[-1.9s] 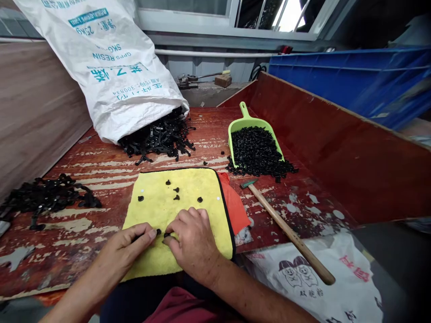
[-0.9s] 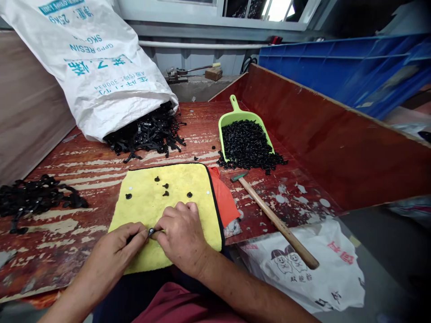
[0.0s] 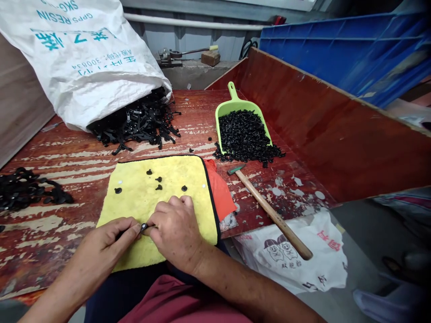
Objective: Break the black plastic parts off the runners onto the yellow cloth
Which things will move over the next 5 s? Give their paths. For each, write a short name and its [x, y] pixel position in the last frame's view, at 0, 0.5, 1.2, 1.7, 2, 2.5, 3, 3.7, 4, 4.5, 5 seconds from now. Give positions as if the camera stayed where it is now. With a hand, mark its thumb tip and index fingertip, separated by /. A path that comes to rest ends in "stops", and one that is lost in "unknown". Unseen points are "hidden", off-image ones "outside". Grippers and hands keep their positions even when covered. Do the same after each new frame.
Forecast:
hammer with green head and wooden handle: [268, 209] [265, 204] [198, 246] [193, 231] [190, 234] [186, 243] [186, 238] [212, 232] [219, 234] [225, 225] [261, 210]
branched black plastic piece: [125, 234] [125, 236] [123, 234] [124, 235] [123, 234] [124, 234] [123, 237] [121, 234] [110, 245] [96, 264] [94, 264]
left hand: [143, 229]/[140, 236] [143, 226]/[140, 240] [135, 229]/[134, 234] [135, 228]/[134, 233] [135, 227]/[134, 234] [134, 227]/[134, 233] [134, 225]/[134, 232] [137, 224]/[132, 234] [128, 221]/[122, 236] [113, 239]/[119, 246] [108, 242]/[111, 247]
right hand: [147, 229]/[152, 231] [253, 198]/[263, 197] [213, 255]/[192, 234] [199, 243]/[180, 218] [199, 244]/[178, 219] [196, 246]/[176, 222] [197, 245]/[178, 220] [215, 238]/[200, 211] [220, 239]/[206, 212] [226, 230]/[212, 207] [228, 199]/[222, 195]

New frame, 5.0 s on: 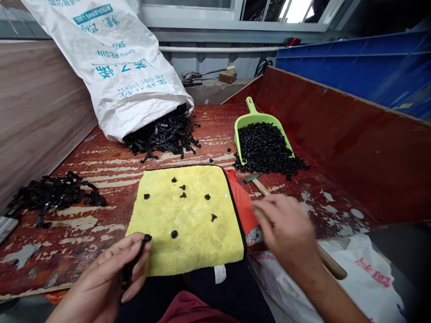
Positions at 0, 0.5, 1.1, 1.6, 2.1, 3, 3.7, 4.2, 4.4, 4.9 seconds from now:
branched black plastic piece: [131, 265] [141, 245] [139, 262] [147, 267] [148, 274] [145, 286] [146, 265] [75, 263] [75, 272] [100, 265]
small round black plastic cap: [174, 234] [173, 236] [174, 234] [172, 235] [169, 242] [164, 250] hidden hidden hidden hidden
small black plastic stud: [146, 196] [146, 196] [146, 196] [146, 196] [146, 196] [146, 196] [146, 196] [146, 196] [143, 199] [151, 247]
left hand: [144, 245]/[144, 250] [163, 236]/[156, 251] [158, 235]/[156, 241] [158, 236]/[161, 255] [159, 242]/[165, 259] [162, 249]/[164, 268] [167, 251]/[164, 262] [95, 236]/[100, 229] [92, 246]/[97, 256] [131, 256]/[129, 259]
right hand: [254, 211]/[247, 206] [175, 236]/[177, 236] [179, 235]/[180, 236] [174, 238]/[170, 235] [168, 247]/[172, 242] [162, 261]/[167, 264] [166, 248]/[150, 235] [157, 206]/[153, 202] [142, 199]/[145, 198] [150, 248]/[148, 253]

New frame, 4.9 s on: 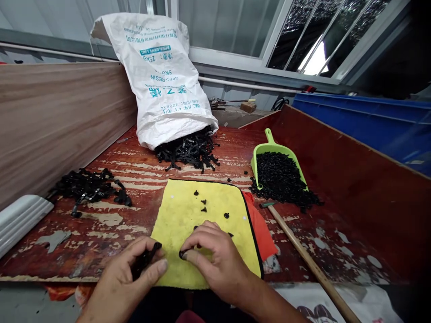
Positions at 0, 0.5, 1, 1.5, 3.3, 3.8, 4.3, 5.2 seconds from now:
branched black plastic piece: [141, 261] [162, 286] [165, 282] [167, 284] [159, 262] [150, 267] [142, 272] [152, 265]
small black plastic stud: [182, 254] [187, 270] [192, 273] [192, 274] [193, 244] hidden hidden [220, 226]
small black plastic stud: [203, 209] [203, 209] [203, 209] [203, 209] [203, 209] [203, 209] [201, 218] [170, 254]
left hand: [169, 259]/[163, 261] [183, 272]/[180, 287] [187, 272]/[185, 281] [187, 270]/[187, 284] [173, 253]/[172, 249] unknown
right hand: [184, 254]/[183, 258] [184, 275]/[184, 266] [198, 277]/[189, 275] [187, 285]/[189, 273] [205, 242]/[202, 248] [211, 240]/[207, 245] [203, 223]/[198, 225] [179, 262]/[179, 264]

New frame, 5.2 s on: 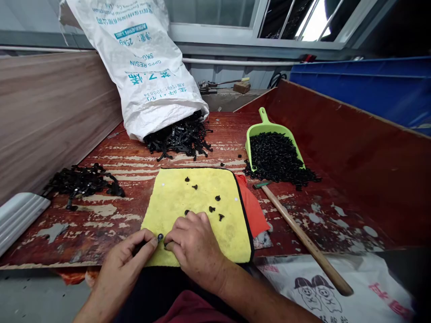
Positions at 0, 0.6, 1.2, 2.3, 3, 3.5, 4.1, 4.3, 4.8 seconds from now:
hammer with green head and wooden handle: [300, 233] [300, 233] [300, 233] [300, 233] [300, 233] [300, 233] [300, 233] [300, 233] [298, 222]
branched black plastic piece: [140, 248] [124, 259] [98, 283] [140, 260] [154, 254] [156, 250] stops
small black plastic stud: [162, 238] hidden hidden hidden [174, 244] stops
left hand: [160, 239]/[157, 251] [140, 234]/[137, 242] [115, 253]/[114, 258] [160, 247]/[157, 262] [172, 243]/[169, 259] [175, 246]/[170, 260] unknown
right hand: [169, 244]/[169, 246] [160, 256]/[158, 261] [137, 319]/outside [180, 245]/[178, 248] [178, 248]/[179, 247] [181, 248]/[182, 247] [181, 246]/[181, 247] [185, 245]/[184, 245] [291, 217]/[293, 218]

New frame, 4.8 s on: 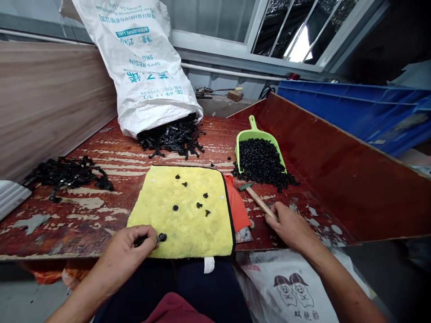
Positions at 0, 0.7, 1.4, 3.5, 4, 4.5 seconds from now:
hammer with green head and wooden handle: [276, 220] [202, 249] [203, 252] [265, 222] [276, 232] [276, 232]
branched black plastic piece: [142, 240] [143, 241] [142, 242] [123, 264] [117, 266] hidden
left hand: [158, 237]/[151, 251] [159, 237]/[152, 251] [159, 236]/[151, 252] [132, 236]/[122, 258] [122, 238]/[113, 265] unknown
right hand: [271, 216]/[273, 216] [211, 257]/[195, 231] [209, 257]/[195, 229] [262, 217]/[257, 205] [203, 227]/[196, 231] [172, 225]/[162, 229]

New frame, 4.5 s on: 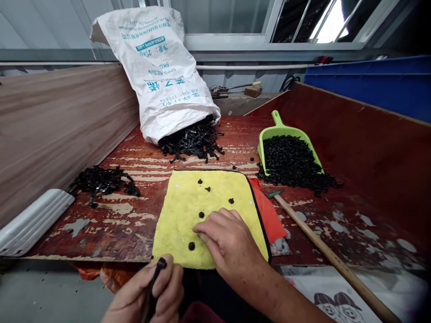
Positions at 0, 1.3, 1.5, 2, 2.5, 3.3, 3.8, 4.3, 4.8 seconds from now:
hammer with green head and wooden handle: [323, 248] [323, 248] [323, 248] [321, 239] [310, 257] [236, 266] [266, 248] [325, 241] [325, 241]
branched black plastic piece: hidden [174, 253] [175, 252] [173, 250] [174, 250] [175, 252] [175, 252] [175, 253] [190, 263]
small black plastic stud: [191, 246] [190, 246] [190, 245] [191, 246] [191, 246] [191, 243] [190, 241] [193, 235] hidden
right hand: [202, 234]/[192, 239] [194, 248]/[193, 246] [195, 247]/[194, 247] [283, 216]/[293, 212] [293, 248]/[275, 227] [231, 266]/[217, 232] [252, 241]/[238, 216] [265, 221]/[255, 208] [213, 267]/[205, 275]

